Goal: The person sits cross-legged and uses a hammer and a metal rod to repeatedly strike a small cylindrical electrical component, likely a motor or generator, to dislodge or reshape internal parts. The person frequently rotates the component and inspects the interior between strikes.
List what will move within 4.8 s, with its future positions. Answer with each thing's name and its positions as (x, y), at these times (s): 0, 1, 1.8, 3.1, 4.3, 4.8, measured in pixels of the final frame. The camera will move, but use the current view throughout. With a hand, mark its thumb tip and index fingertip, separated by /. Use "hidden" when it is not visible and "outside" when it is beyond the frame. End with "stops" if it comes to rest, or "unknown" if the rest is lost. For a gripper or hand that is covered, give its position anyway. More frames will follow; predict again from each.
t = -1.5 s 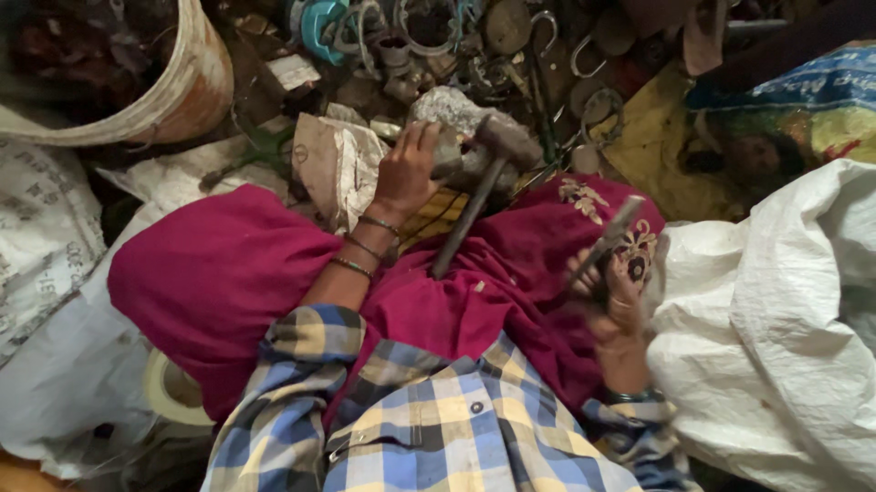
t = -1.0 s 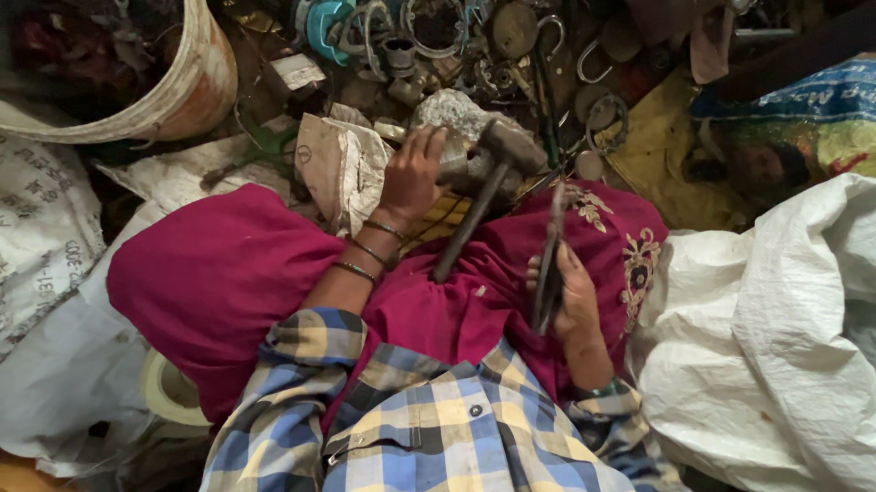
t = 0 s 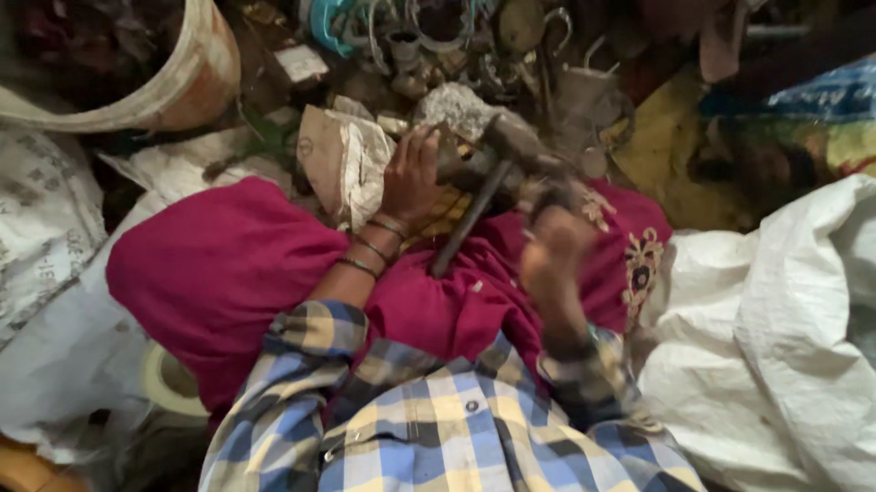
motor stator with copper windings: (446, 154) (451, 165) (464, 192) (495, 204) (444, 146) (442, 146)
dark metal pliers: (550, 202) (505, 180) (539, 191) (540, 188) (481, 159) (479, 162)
left hand: (439, 176)/(437, 136) (437, 174)/(440, 139) (451, 159)/(478, 164) (511, 246)/(485, 165) (451, 173)/(429, 114) (441, 169)/(430, 120)
right hand: (541, 210)/(550, 189) (503, 204)/(507, 193) (507, 230)/(523, 205) (522, 217)/(518, 207) (495, 186)/(497, 177) (485, 190)/(495, 192)

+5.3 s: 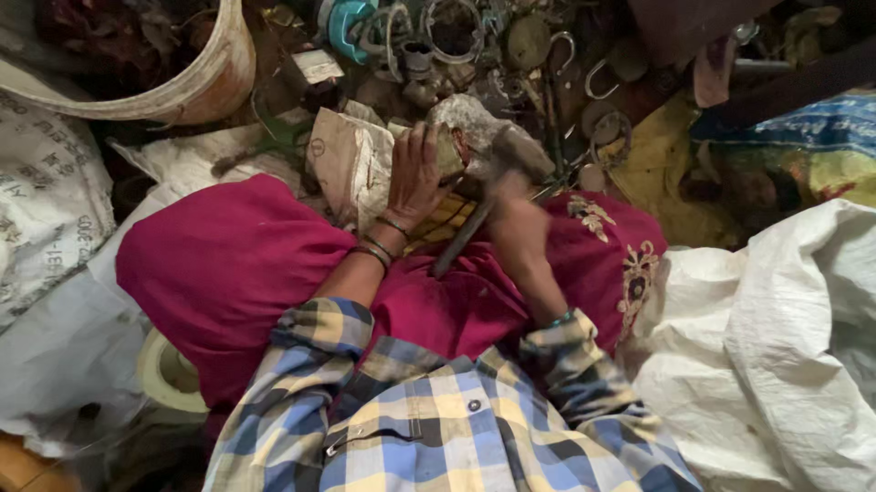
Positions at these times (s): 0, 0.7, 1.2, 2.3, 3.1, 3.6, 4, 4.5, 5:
motor stator with copper windings: (448, 150) (445, 129) (470, 188) (468, 175) (469, 185) (471, 175) (479, 181) (472, 198) (552, 191)
dark metal pliers: (501, 167) (477, 264) hidden hidden hidden hidden hidden hidden hidden
left hand: (454, 172)/(435, 127) (436, 168)/(442, 132) (455, 155)/(494, 167) (444, 132)/(468, 140) (463, 131)/(479, 149) (451, 120)/(466, 138) (463, 125)/(480, 150) (476, 133)/(473, 175) (484, 212)/(524, 132)
right hand: (504, 190)/(510, 187) (511, 291)/(520, 306) (498, 208)/(513, 173) (476, 199)/(499, 207) (482, 214)/(488, 208) (473, 217)/(481, 223) (485, 225)/(485, 237) (484, 222)/(474, 236) (571, 229)/(550, 249)

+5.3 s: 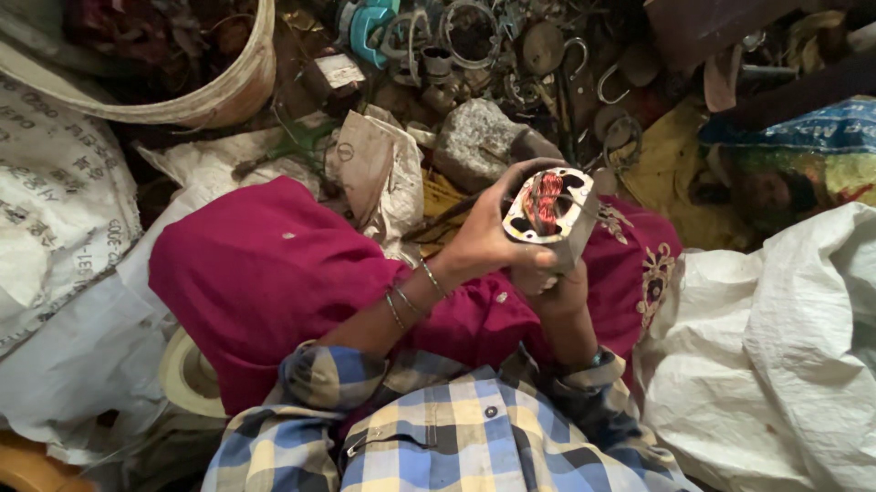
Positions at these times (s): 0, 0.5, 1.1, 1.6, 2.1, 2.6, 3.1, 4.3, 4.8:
motor stator with copper windings: (550, 213) (559, 232) (573, 237) (579, 230) (581, 239) (589, 248) (561, 238) (519, 194) (516, 194)
left hand: (551, 261)/(557, 166) (560, 293)/(572, 175) (552, 294)/(589, 171) (550, 279)/(575, 183) (553, 264)/(567, 186) (557, 265)/(576, 191) (523, 302)/(569, 164) (556, 239)/(498, 124) (546, 231)/(496, 123)
right hand: (561, 246)/(531, 224) (568, 238)/(537, 208) (532, 277)/(536, 250) (533, 268)/(537, 246) (529, 274)/(536, 260) (572, 257)/(557, 234) (524, 278)/(526, 252) (564, 235)/(570, 213) (546, 248)/(544, 219)

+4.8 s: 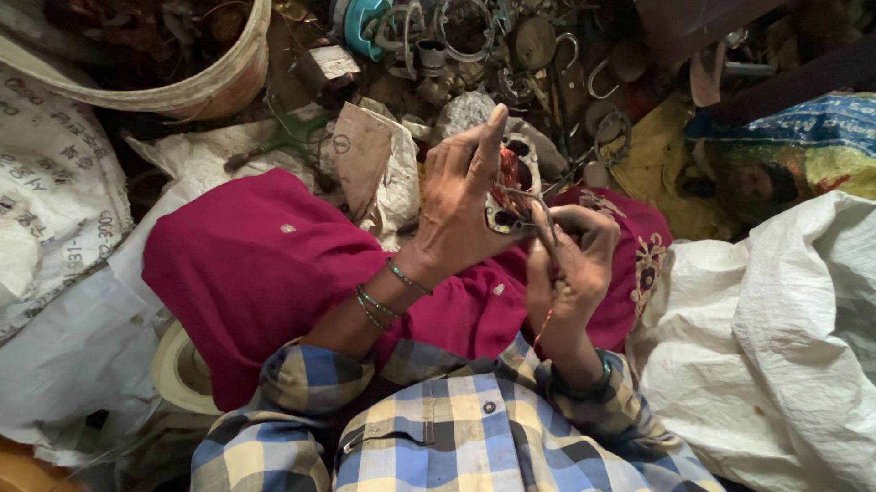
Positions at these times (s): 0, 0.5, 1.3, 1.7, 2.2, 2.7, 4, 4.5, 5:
motor stator with copper windings: (511, 186) (511, 180) (537, 219) (538, 221) (538, 220) (535, 224) (516, 203) (491, 207) (487, 178)
left hand: (539, 223)/(491, 114) (540, 224)/(502, 131) (536, 249)/(542, 191) (543, 255)/(545, 186) (541, 255)/(556, 191) (537, 262)/(556, 186) (530, 252)/(518, 127) (490, 245)/(489, 117) (502, 203)/(496, 156)
right hand: (540, 239)/(538, 211) (727, 232)/(746, 212) (507, 233)/(549, 165) (523, 230)/(547, 168) (526, 223)/(551, 168) (529, 227)/(555, 171) (543, 241)/(559, 176) (512, 222)/(493, 202) (508, 195)/(513, 168)

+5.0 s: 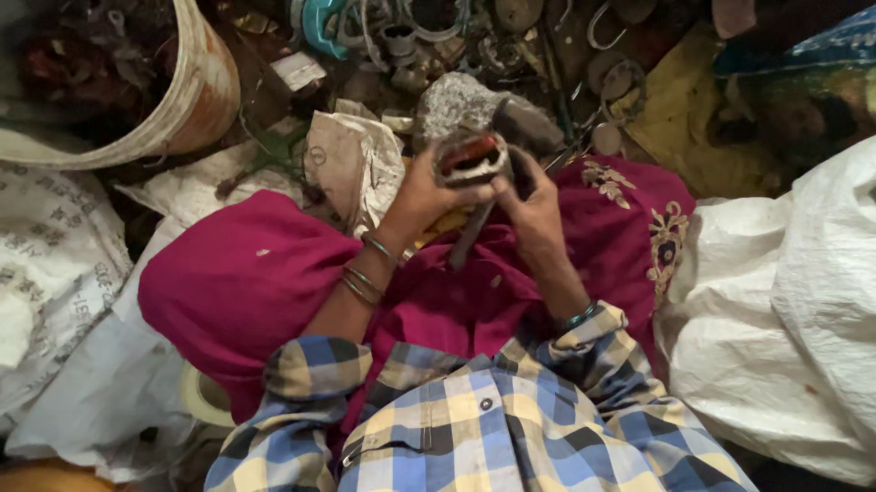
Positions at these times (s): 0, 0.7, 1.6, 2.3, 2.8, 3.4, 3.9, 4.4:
motor stator with copper windings: (471, 163) (384, 123) (402, 132) (405, 134) (398, 138) (390, 118) (409, 135) (393, 124)
dark metal pliers: hidden (441, 166) (773, 230) (567, 176) (568, 192) (764, 231) (678, 217) (642, 222)
left hand: (489, 188)/(479, 136) (428, 143)/(357, 89) (428, 154)/(382, 130) (428, 154)/(393, 133) (434, 155)/(386, 122) (413, 135)/(369, 110) (428, 146)/(388, 120) (418, 138)/(380, 116)
right hand: (495, 178)/(500, 145) (449, 188)/(450, 185) (746, 260)/(710, 198) (591, 203)/(565, 185) (597, 207)/(580, 203) (741, 226)/(706, 198) (695, 241)/(635, 218) (648, 218)/(615, 213)

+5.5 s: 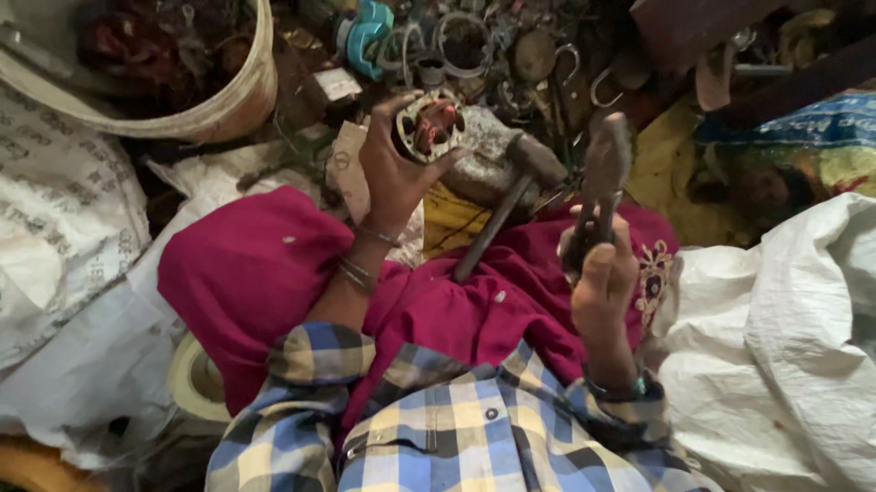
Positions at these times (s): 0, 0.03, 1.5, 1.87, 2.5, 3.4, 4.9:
motor stator with copper windings: (428, 127) (429, 130) (480, 163) (474, 171) (476, 163) (441, 147) (463, 162)
dark metal pliers: (598, 191) (593, 192) (559, 225) (772, 317) (523, 204) (580, 214) (503, 237)
left hand: (464, 147)/(412, 100) (466, 149)/(416, 101) (489, 183)/(480, 142) (480, 183)/(477, 142) (483, 179)/(488, 150) (469, 153)/(447, 129) (465, 147)/(459, 149)
right hand: (608, 245)/(580, 218) (602, 246)/(578, 219) (594, 236)/(589, 217) (710, 261)/(694, 245) (548, 236)/(553, 230) (583, 242)/(567, 225) (508, 276)/(503, 256)

